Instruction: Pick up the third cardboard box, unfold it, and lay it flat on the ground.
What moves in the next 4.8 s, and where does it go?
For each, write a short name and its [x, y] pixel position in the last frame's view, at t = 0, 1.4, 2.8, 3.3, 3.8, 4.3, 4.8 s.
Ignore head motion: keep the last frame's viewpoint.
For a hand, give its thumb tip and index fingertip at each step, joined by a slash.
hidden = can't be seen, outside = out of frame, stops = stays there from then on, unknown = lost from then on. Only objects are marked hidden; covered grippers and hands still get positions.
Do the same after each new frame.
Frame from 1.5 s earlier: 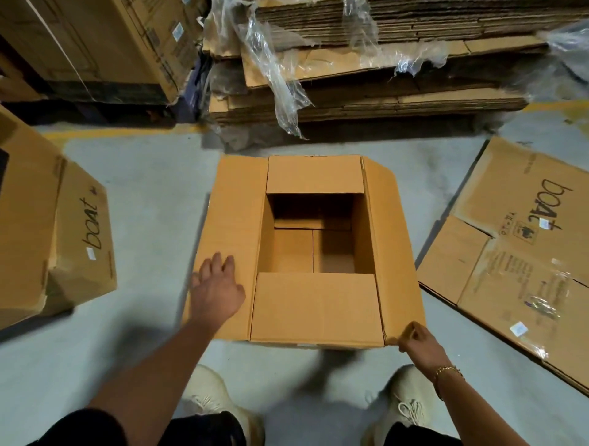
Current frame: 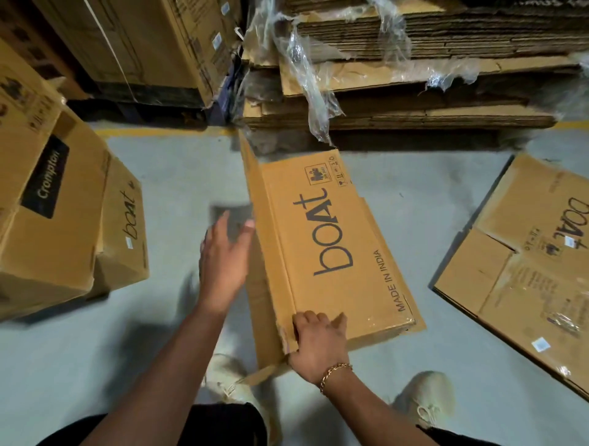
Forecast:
taped brown boAt cardboard box: [327, 257] [346, 257] hidden hidden hidden [307, 233] [314, 237]
left hand: [248, 223]/[231, 216] [365, 244]/[338, 242] unknown
right hand: [289, 343]/[296, 330] [360, 298]/[363, 298] unknown

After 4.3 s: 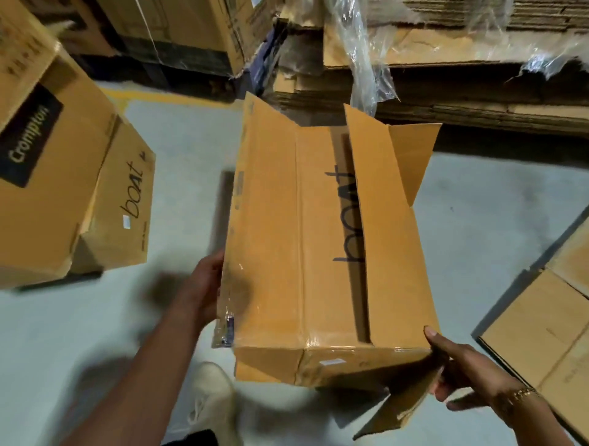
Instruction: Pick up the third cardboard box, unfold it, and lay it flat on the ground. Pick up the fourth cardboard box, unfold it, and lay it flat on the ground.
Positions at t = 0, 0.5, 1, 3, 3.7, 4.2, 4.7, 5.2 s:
taped brown boAt cardboard box: [327, 257] [330, 261] [340, 262] hidden outside stops
brown boAt box with torn flaps: [22, 55] [22, 55] [22, 55] [22, 55] [22, 55] [22, 55] [22, 55] outside
left hand: [233, 248]/[255, 268] [293, 279]/[293, 307] [259, 277]/[261, 293] unknown
right hand: [422, 322]/[432, 374] [406, 301]/[406, 344] [424, 328]/[421, 319] unknown

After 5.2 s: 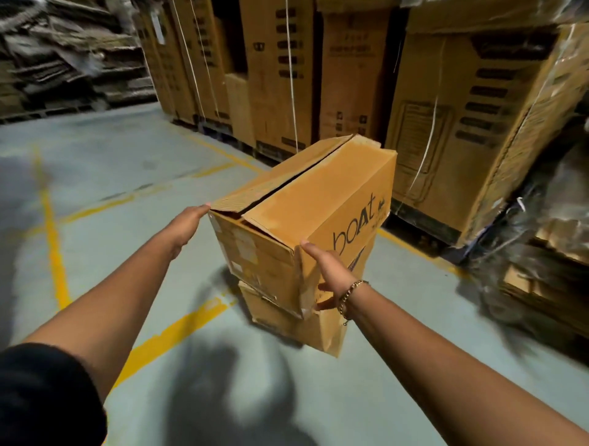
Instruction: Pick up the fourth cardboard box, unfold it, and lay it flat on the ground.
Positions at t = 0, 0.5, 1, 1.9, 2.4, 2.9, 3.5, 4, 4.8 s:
brown boAt box with torn flaps: [304, 221] [303, 220] [299, 223] [356, 252] [487, 365] outside outside [517, 440] [465, 425]
left hand: [212, 203]/[208, 208] [209, 199]/[201, 206] [224, 196]/[209, 199] [368, 292]/[342, 277] outside outside outside outside [405, 412]/[409, 432]
right hand: [299, 238]/[318, 251] [303, 240]/[317, 252] [309, 234]/[328, 244] [491, 308]/[479, 323] outside outside outside outside outside

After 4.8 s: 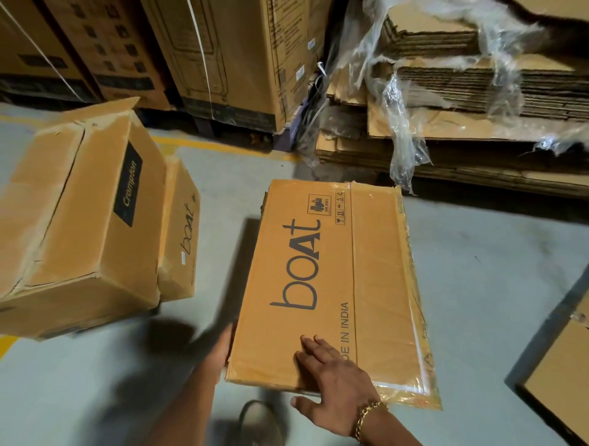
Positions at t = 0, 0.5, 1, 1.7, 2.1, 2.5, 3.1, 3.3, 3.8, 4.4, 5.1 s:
brown boAt box with torn flaps: [322, 285] [318, 287] [327, 288] [306, 282] [303, 287] [303, 292] [319, 289] [324, 294] hidden hidden hidden
left hand: [235, 319]/[247, 333] [245, 294]/[236, 311] [289, 320]/[244, 292] [276, 307]/[255, 290] [277, 315]/[245, 297] [275, 320]/[231, 314] [304, 320]/[267, 342] [315, 335]/[289, 356] unknown
right hand: [293, 396]/[296, 343] [298, 383]/[293, 355] [414, 372]/[414, 367] [306, 343]/[350, 306] [314, 343]/[352, 317] [335, 344]/[343, 373] [368, 344]/[368, 381] [397, 344]/[389, 377] unknown

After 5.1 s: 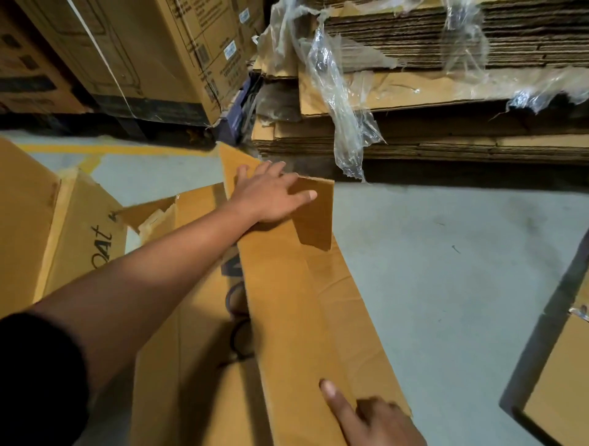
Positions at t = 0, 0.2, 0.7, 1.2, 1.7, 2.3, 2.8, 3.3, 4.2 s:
brown boAt box with torn flaps: hidden [231, 312] [240, 343] [254, 371] [263, 364] [423, 401] outside outside outside

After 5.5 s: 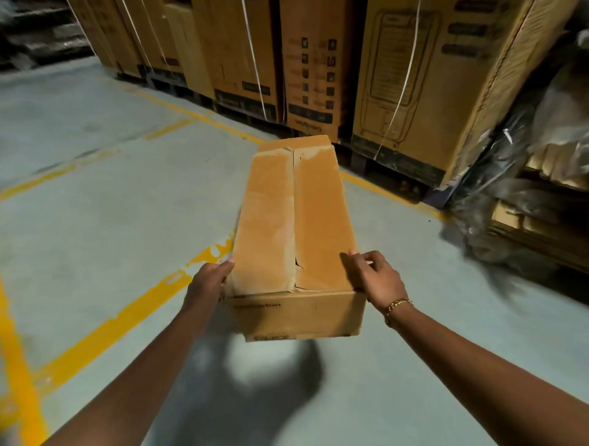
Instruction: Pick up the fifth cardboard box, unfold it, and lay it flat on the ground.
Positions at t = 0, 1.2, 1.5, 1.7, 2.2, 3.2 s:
brown Crompton cardboard box: [294, 239] [454, 344] [483, 390] [488, 406] [491, 403] [484, 406]
left hand: [234, 254]/[231, 279] [476, 445]/[424, 410] outside/[444, 421] outside outside outside
right hand: [351, 248]/[355, 261] outside outside outside outside outside

